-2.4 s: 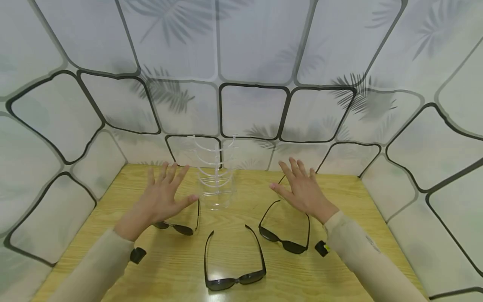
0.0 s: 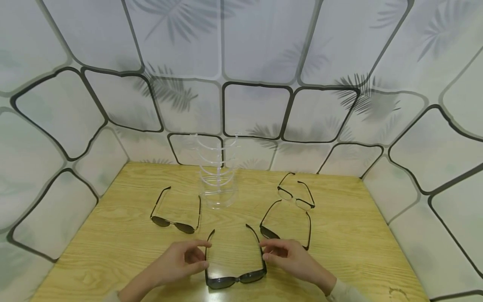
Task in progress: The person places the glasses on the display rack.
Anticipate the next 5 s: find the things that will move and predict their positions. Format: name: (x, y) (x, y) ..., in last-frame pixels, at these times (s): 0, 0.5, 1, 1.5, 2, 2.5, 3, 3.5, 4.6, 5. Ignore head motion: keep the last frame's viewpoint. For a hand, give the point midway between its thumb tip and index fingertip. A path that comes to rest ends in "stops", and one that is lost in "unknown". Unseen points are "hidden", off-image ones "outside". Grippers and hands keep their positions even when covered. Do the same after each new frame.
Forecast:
thick-framed black sunglasses: (237, 279) (236, 279) (236, 279) (236, 274) (232, 248) (227, 231) (223, 221) (222, 212) (221, 199) (220, 194)
left hand: (210, 254) (212, 258) (211, 259) (210, 255) (206, 231) (203, 221) (199, 211) (199, 203) (199, 190) (200, 186)
right hand: (262, 249) (259, 252) (258, 252) (257, 245) (254, 225) (249, 211) (244, 201) (243, 192) (239, 181) (237, 177)

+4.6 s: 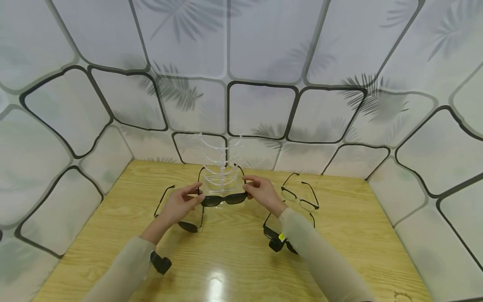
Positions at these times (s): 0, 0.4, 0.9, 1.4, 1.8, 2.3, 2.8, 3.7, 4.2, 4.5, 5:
thick-framed black sunglasses: (224, 199) (223, 193) (223, 190) stops
left hand: (203, 189) (204, 185) (204, 182) (204, 180) (202, 180) (202, 180) (202, 180) (199, 183) (210, 191) (228, 200) (251, 209)
right hand: (243, 181) (241, 177) (239, 176) (238, 175) (237, 175) (237, 176) (237, 175) (244, 177) (266, 185) (280, 193) (307, 209)

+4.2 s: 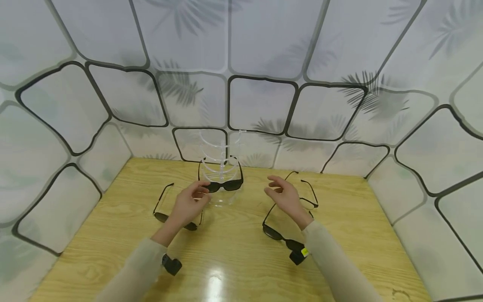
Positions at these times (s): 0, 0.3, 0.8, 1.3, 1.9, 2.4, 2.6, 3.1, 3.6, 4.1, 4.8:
slim-framed black sunglasses: (285, 240) (285, 240) (285, 240) (285, 240) (285, 240) (286, 240) (287, 240) (287, 239) (285, 238) (282, 235) (272, 227)
left hand: (211, 189) (228, 198) (252, 207) (263, 211) (268, 216) (271, 219) (272, 219) (271, 219) (269, 219) (264, 217) (252, 211)
right hand: (266, 182) (281, 190) (307, 207) (315, 223) (310, 235) (310, 236) (309, 236) (309, 236) (308, 233) (304, 228) (292, 217)

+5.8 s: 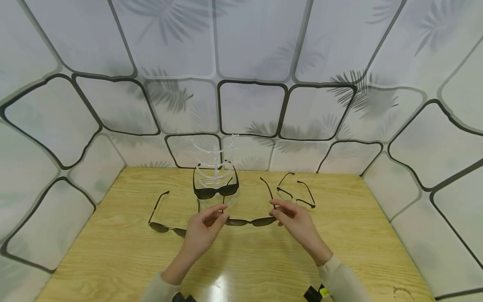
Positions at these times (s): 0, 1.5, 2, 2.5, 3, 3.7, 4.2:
slim-framed black sunglasses: (250, 222) (230, 212) (227, 203) (224, 197) (220, 191) (219, 185) (218, 181)
left hand: (228, 211) (207, 206) (205, 197) (203, 190) (201, 184) (199, 178) (199, 175)
right hand: (271, 206) (250, 193) (245, 186) (242, 181) (239, 176) (237, 172) (235, 170)

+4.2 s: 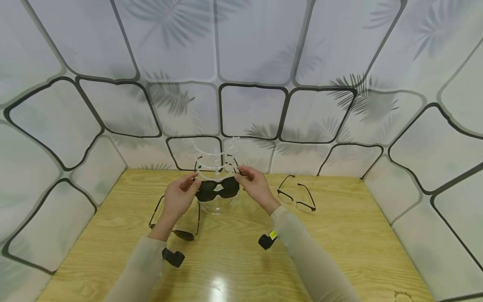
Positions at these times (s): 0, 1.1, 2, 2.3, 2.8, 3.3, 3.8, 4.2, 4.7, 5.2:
left hand: (200, 177) (198, 176) (199, 176) (199, 176) (199, 177) (199, 177) (199, 177) (199, 177) (196, 178) (186, 188)

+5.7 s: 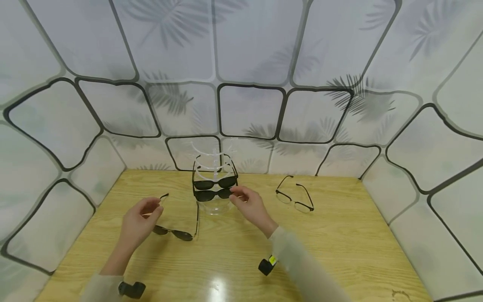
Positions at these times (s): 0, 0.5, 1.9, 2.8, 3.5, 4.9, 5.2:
left hand: (162, 203) (145, 211) (149, 220) (150, 221) (147, 225) (137, 220) (142, 217)
right hand: (230, 193) (216, 206) (195, 228) (191, 232) (191, 230) (191, 217) (197, 215)

